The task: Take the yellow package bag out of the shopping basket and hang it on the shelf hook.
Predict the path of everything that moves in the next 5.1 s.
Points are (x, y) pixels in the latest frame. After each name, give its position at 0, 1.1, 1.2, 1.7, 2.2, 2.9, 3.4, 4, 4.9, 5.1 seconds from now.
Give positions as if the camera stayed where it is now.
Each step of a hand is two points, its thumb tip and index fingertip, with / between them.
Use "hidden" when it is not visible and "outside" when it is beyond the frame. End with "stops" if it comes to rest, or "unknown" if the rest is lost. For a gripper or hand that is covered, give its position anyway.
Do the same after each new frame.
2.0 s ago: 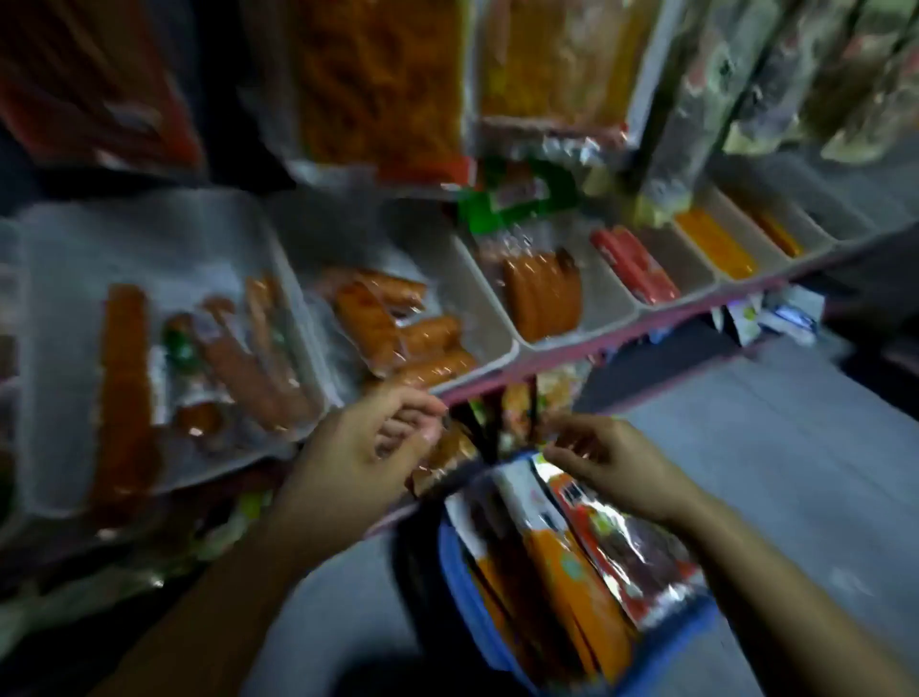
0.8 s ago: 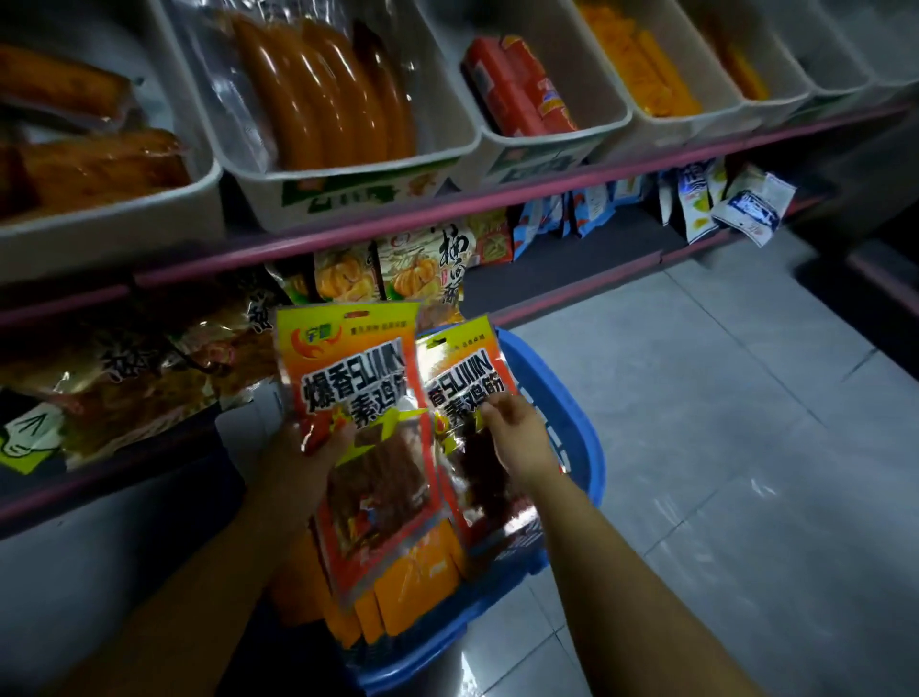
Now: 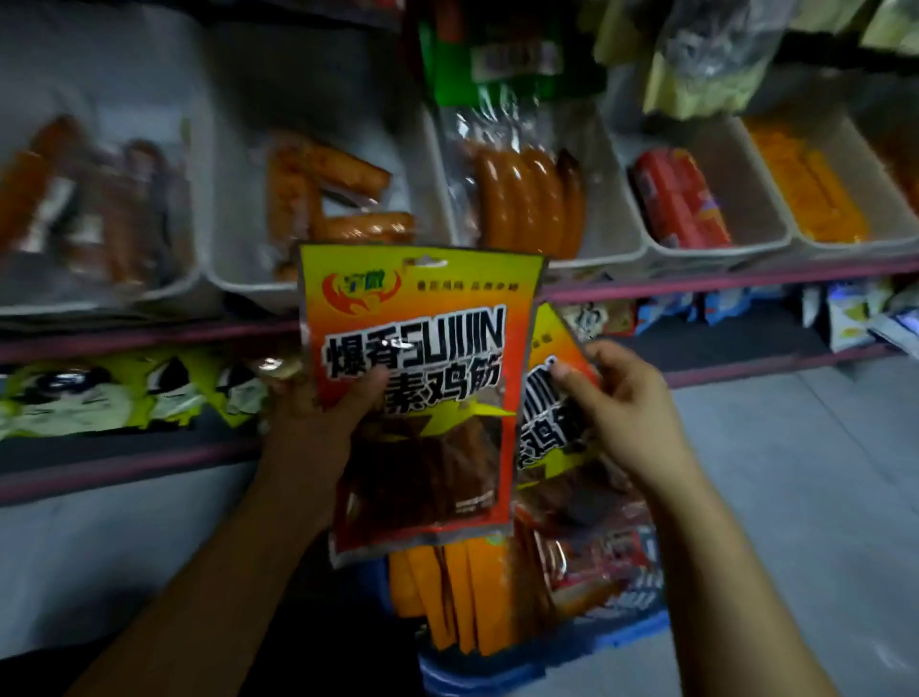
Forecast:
yellow and red snack bag: (419, 402) hidden hidden hidden outside outside outside hidden outside outside
yellow and red snack bag: (567, 424) hidden hidden hidden hidden outside hidden hidden hidden hidden

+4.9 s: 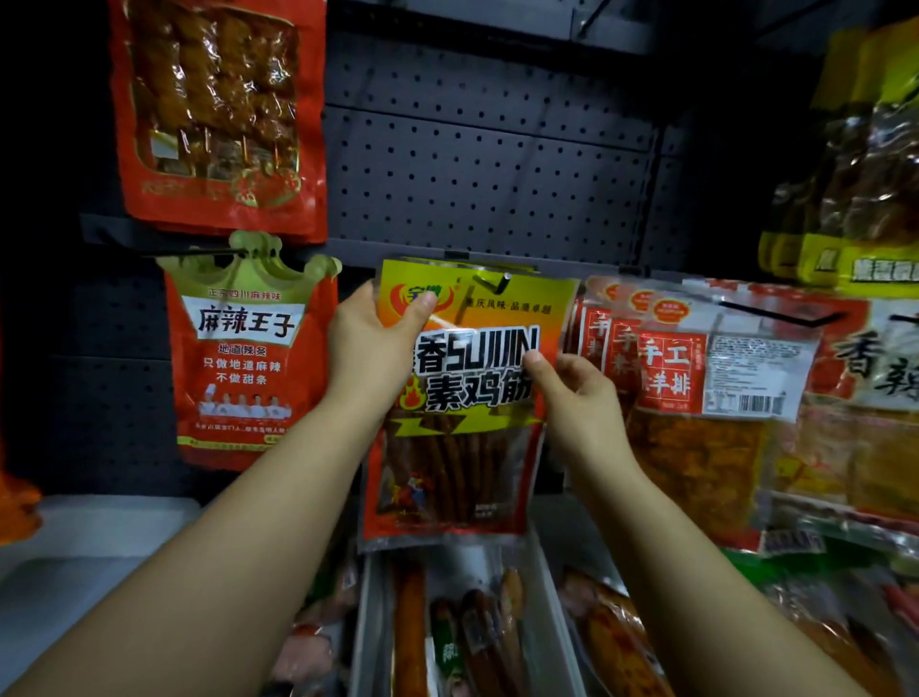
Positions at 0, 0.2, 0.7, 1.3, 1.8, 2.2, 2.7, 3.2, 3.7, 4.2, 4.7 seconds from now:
yellow and red snack bag: (462, 402) (454, 395) (447, 381) (452, 375) (482, 495) stops
left hand: (429, 289)/(419, 285) (421, 306)/(387, 280) (414, 346)/(392, 275) (398, 393)/(370, 333) (376, 529)/(368, 503) outside outside outside outside outside outside
right hand: (526, 350)/(521, 363) (517, 334)/(517, 374) (510, 326)/(520, 362) (504, 376)/(504, 406) (518, 517)/(520, 519) outside outside outside outside outside outside

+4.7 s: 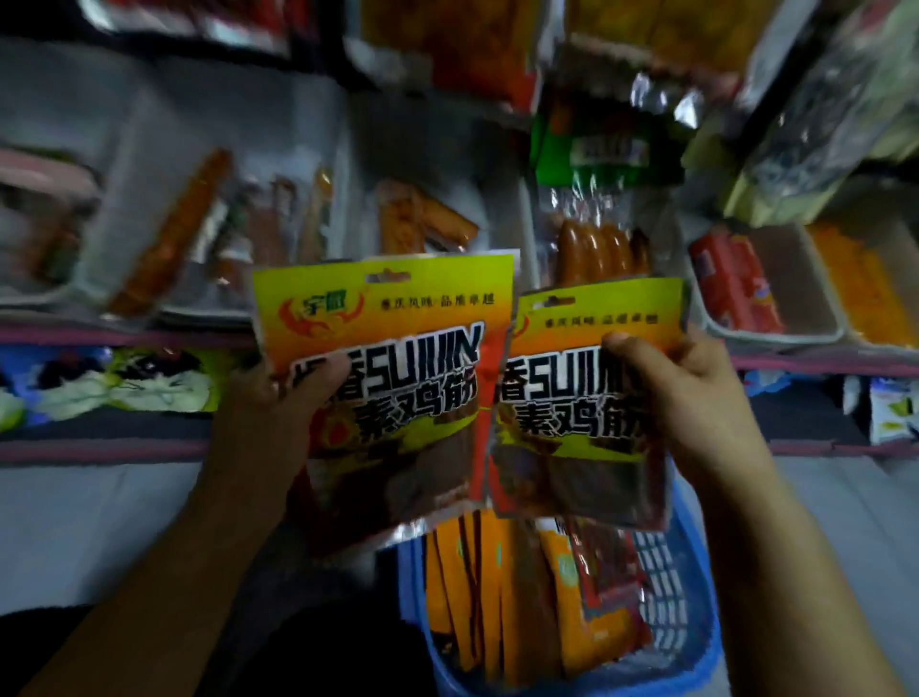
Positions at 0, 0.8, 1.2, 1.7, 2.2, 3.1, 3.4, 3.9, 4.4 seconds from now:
yellow and red snack bag: (391, 402) outside outside outside outside outside outside outside outside
yellow and red snack bag: (582, 405) outside outside outside outside outside outside outside outside
left hand: (348, 346)/(346, 351) outside outside outside outside outside outside outside outside
right hand: (604, 337)/(595, 349) outside unknown

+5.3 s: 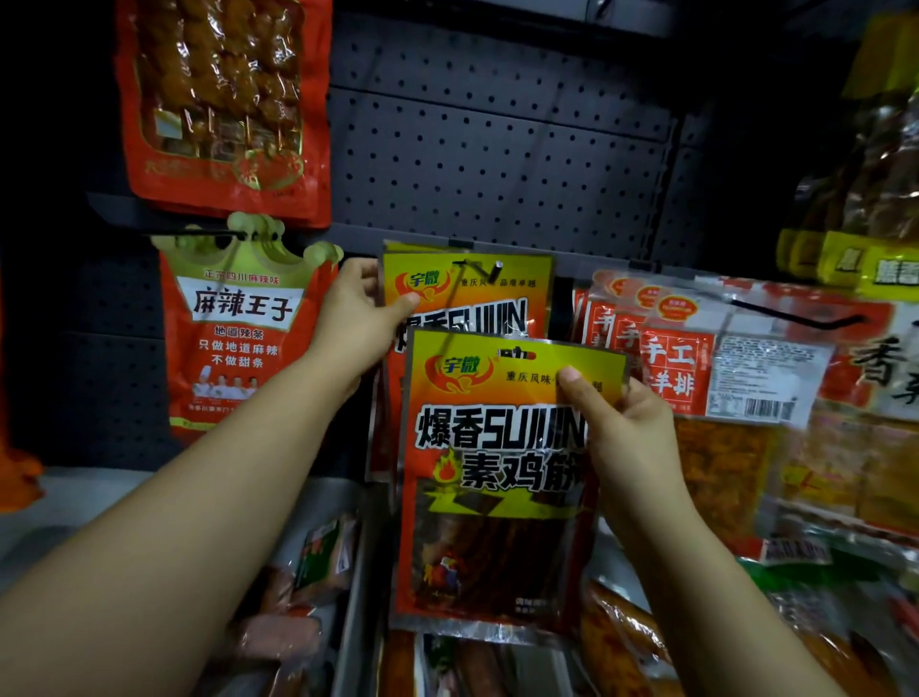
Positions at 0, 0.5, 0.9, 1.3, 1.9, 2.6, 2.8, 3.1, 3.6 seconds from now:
yellow and red snack bag: (500, 486) (482, 465) (481, 429) (466, 453) (449, 384) (441, 378) (450, 370) stops
yellow and red snack bag: (459, 319) (465, 262) (465, 262) (465, 262) hidden hidden hidden hidden hidden
left hand: (414, 292)/(394, 270) (440, 319)/(436, 303) (421, 266)/(420, 246) (426, 297)/(426, 275) (416, 285)/(405, 267) (435, 378)/(389, 285) (437, 402)/(396, 305) (426, 422)/(385, 329) (423, 502)/(387, 413)
right hand: (562, 371)/(555, 378) (557, 329)/(545, 341) (589, 260)/(558, 296) (555, 283)/(526, 321) (510, 297)/(514, 299) (474, 355)/(547, 304) (484, 354)/(535, 315) (488, 359)/(527, 333) (489, 462)/(507, 429)

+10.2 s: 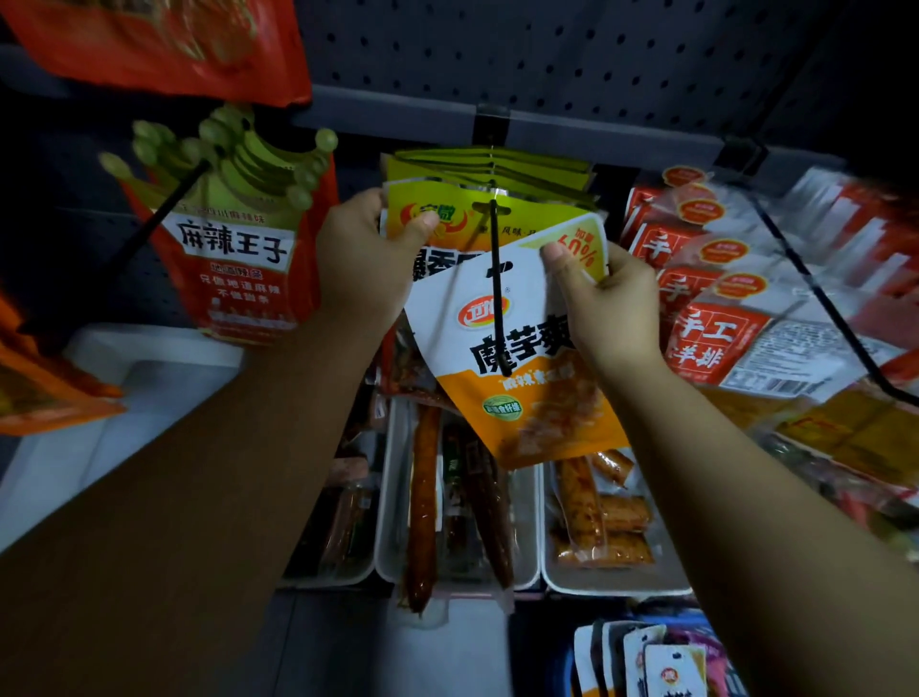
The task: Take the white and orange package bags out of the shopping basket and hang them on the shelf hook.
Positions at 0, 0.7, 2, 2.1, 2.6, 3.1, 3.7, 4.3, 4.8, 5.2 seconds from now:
yellow and red snack bag: (445, 266) (470, 310) (470, 310) (470, 310) (470, 310) (470, 310) (470, 310) (470, 310) (470, 310) hidden
white and orange snack bag: (524, 345) (511, 604) hidden hidden hidden outside outside outside hidden hidden
left hand: (425, 204)/(416, 188) (397, 460)/(415, 445) unknown
right hand: (551, 237)/(548, 260) (583, 426)/(555, 458) unknown

